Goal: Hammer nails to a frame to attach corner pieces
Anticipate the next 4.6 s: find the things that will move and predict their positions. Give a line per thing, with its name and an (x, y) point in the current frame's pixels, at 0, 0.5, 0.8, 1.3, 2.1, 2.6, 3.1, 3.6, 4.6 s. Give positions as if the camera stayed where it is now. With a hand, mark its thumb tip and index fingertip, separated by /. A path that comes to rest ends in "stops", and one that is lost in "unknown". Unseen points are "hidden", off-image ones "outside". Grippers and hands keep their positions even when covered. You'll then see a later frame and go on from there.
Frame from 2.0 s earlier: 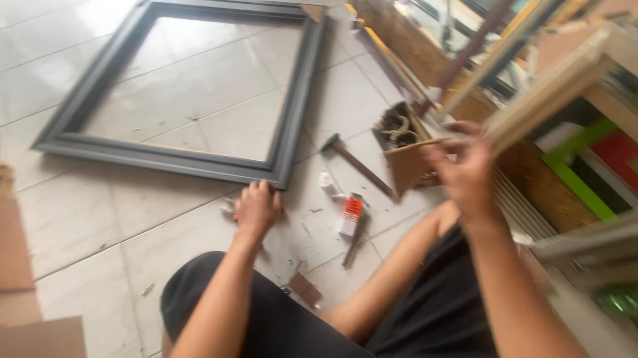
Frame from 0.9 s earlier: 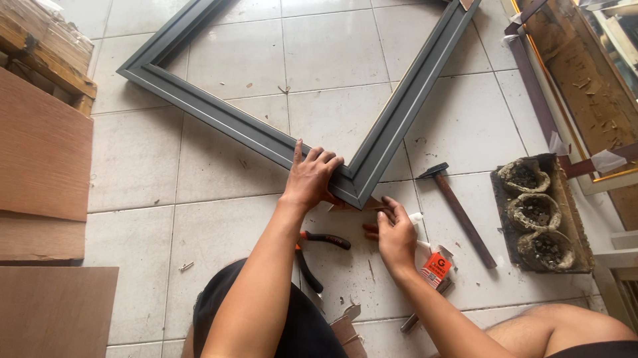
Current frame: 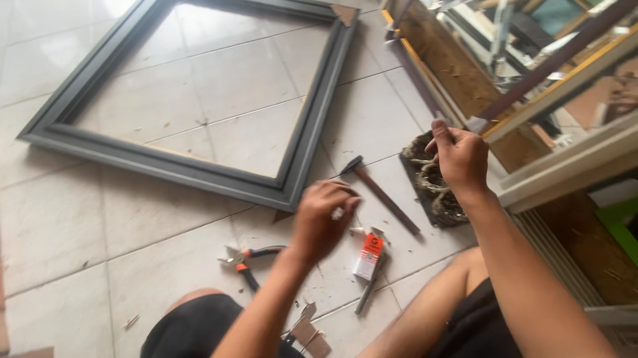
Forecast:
bunch of small metal nails: hidden hidden hidden (403, 158) (382, 177) stops
small metal nail: hidden hidden hidden hidden hidden (372, 167) (285, 201) (284, 208) (286, 208)
left hand: (359, 198)/(355, 211) (447, 218)/(437, 186) (438, 224)/(433, 190) (417, 211)/(404, 181) (404, 220)/(392, 190) (291, 226)/(282, 193) (283, 232)/(265, 199) stops
right hand: (434, 119)/(427, 147) (444, 154)/(443, 151) (415, 159)/(415, 150) (405, 156)/(405, 151) (393, 180)/(390, 177) (374, 169)/(375, 167) (287, 202)/(284, 196) (288, 209)/(284, 203) (357, 226)/(354, 192)

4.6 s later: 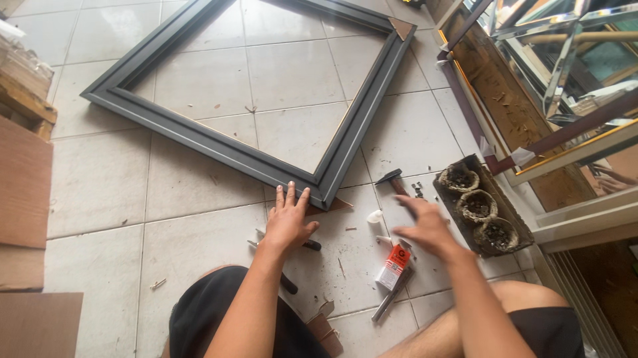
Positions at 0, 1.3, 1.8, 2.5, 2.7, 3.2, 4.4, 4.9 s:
wooden-handled hammer: (405, 199) (387, 201) (347, 226) (354, 217) (346, 226) (343, 229) (376, 223) (376, 223)
small metal nail: hidden hidden hidden hidden hidden hidden (422, 177) (384, 167)
left hand: (317, 226)/(307, 191) (332, 242)/(326, 208) (324, 233)/(326, 208) (315, 237)/(326, 208) (315, 237)/(326, 207) (317, 236)/(325, 208) (363, 235)/(376, 210) (315, 228)/(315, 196)
right hand: (390, 230)/(393, 197) (379, 226)/(385, 210) (351, 244)/(343, 215) (355, 237)/(353, 205) (345, 241)/(339, 208) (346, 248)/(338, 216) (426, 192)/(418, 178) (386, 165)/(387, 163)

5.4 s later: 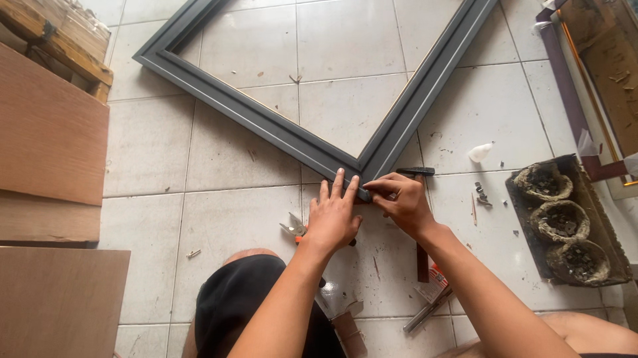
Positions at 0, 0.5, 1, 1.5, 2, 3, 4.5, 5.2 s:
wooden-handled hammer: (421, 239) (421, 239) (421, 239) (435, 222) (410, 248) (394, 240) (388, 234) (428, 218)
left hand: (358, 220)/(355, 178) (357, 222)/(356, 178) (358, 223)/(356, 177) (350, 225)/(353, 186) (346, 227)/(353, 184) (341, 222)/(353, 187) (343, 220)/(354, 187) (299, 162)/(296, 152)
right hand: (375, 193)/(367, 184) (372, 191)/(368, 160) (373, 189)/(370, 161) (420, 214)/(428, 197) (406, 247)/(413, 217) (393, 247)/(395, 209) (395, 252)/(384, 214) (383, 235)/(396, 208)

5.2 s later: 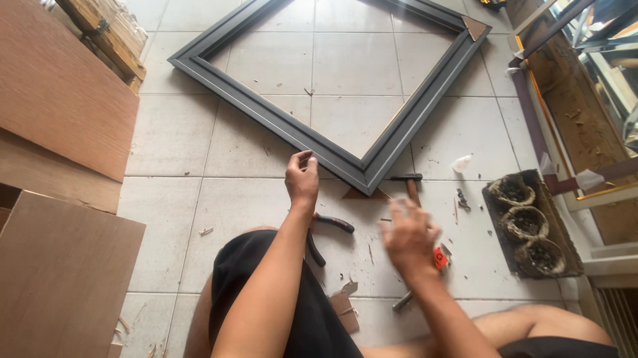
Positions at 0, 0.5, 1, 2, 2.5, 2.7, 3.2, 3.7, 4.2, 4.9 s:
orange and black pliers: (317, 227) (353, 174) (347, 124) (352, 137) stops
small metal nail: hidden hidden hidden hidden hidden hidden (492, 171) (479, 174) (369, 154) (365, 159)
left hand: (313, 159)/(310, 152) (302, 150)/(299, 145) (341, 169)/(329, 179) (334, 171)/(320, 183) (391, 183)/(390, 158) (426, 222)/(435, 190) (393, 199)/(386, 163) (380, 205)/(369, 169) (383, 207)/(374, 177) (383, 208)/(375, 175)
right hand: (380, 228)/(392, 205) (340, 202)/(353, 182) (347, 116)/(348, 122) (354, 151)/(349, 160) (441, 158)/(442, 168) (483, 192)/(486, 191) (487, 174)/(494, 164) (483, 173)/(483, 177) (375, 159)/(369, 153) (368, 162)/(369, 139)

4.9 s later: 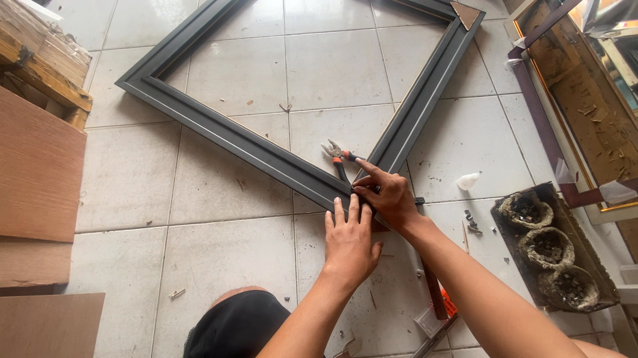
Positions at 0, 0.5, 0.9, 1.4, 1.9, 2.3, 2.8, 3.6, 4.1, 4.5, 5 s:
wooden-handled hammer: (431, 275) (431, 275) (431, 275) (431, 275) (431, 275) (431, 275) (431, 275) (428, 251) (418, 255) (392, 256) (398, 250)
left hand: (379, 246)/(366, 206) (380, 251)/(366, 206) (376, 268)/(364, 213) (376, 263)/(364, 211) (377, 261)/(365, 206) (376, 262)/(364, 207) (377, 263)/(365, 205) (375, 260)/(358, 214) (373, 245)/(355, 205) stops
right hand: (356, 189)/(355, 162) (359, 193)/(352, 170) (350, 192)/(347, 184) (352, 183)/(352, 179) (356, 186)/(352, 182) (356, 190)/(354, 185) (354, 191)/(351, 186) (416, 252)/(428, 234) (403, 246)/(399, 235) (387, 251)/(383, 218) (390, 248)/(386, 213)

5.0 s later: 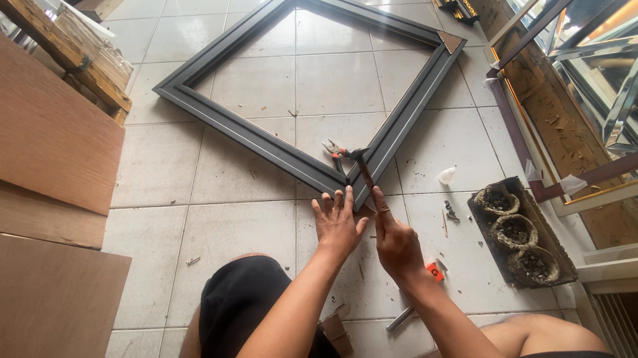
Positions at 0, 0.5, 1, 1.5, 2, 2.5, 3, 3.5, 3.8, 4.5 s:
triangular brown wood piece: (365, 211) (365, 211) (365, 211) (365, 211) (365, 211) (365, 211) (365, 211) (365, 211) (365, 211) (361, 229)
wooden-handled hammer: (373, 189) (366, 197) (362, 200) (362, 199) (364, 200) (362, 197) (367, 195) (361, 200) (412, 198) (414, 211)
left hand: (367, 222)/(348, 189) (366, 222)/(347, 190) (367, 221)/(348, 190) (366, 220)/(347, 188) (369, 220)/(349, 190) (367, 221)/(347, 190) (367, 219)/(347, 189) (366, 220)/(347, 190) (340, 211)/(330, 197) (346, 236)/(340, 213)
right hand: (377, 218)/(374, 189) (375, 220)/(374, 195) (364, 223)/(360, 197) (364, 221)/(361, 198) (366, 222)/(364, 196) (363, 220)/(361, 195) (369, 218)/(367, 191) (364, 220)/(362, 197) (412, 216)/(417, 200) (367, 241)/(366, 210)

